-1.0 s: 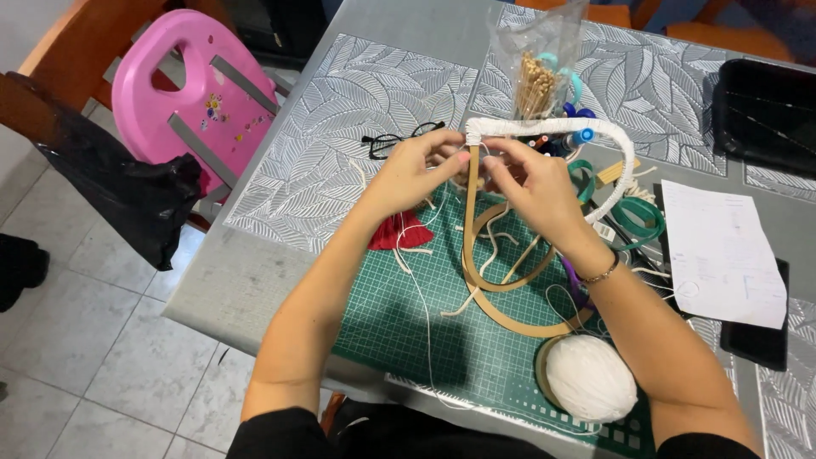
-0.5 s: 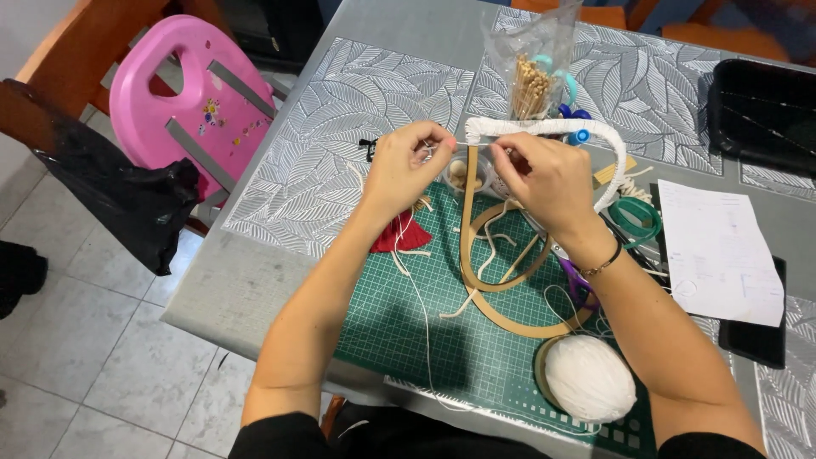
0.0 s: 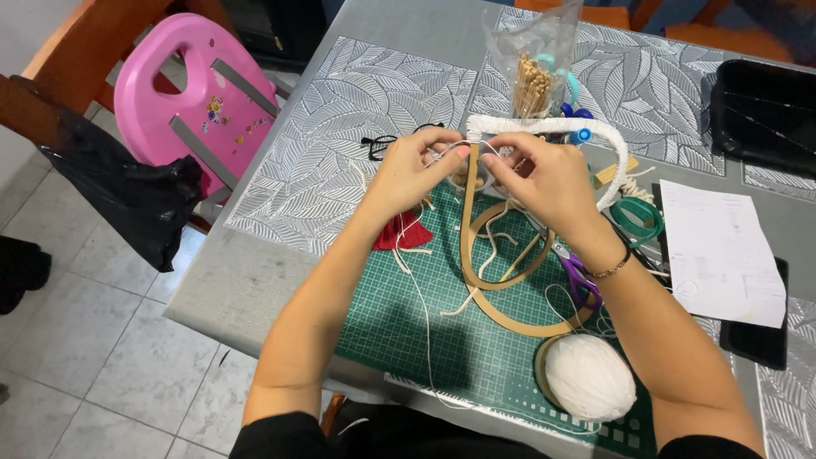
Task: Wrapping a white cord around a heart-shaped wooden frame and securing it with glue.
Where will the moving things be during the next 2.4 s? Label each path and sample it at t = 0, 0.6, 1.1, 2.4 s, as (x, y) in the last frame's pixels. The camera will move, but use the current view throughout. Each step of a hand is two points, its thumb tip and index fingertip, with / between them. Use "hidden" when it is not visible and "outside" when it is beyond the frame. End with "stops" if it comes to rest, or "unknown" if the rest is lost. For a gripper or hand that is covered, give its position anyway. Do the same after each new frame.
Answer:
thin white cord: (400, 235) (402, 235) (404, 234) (526, 249)
left hand: (463, 154)/(464, 144) (470, 146)/(467, 141) (475, 147)/(470, 140) (474, 160)/(456, 121)

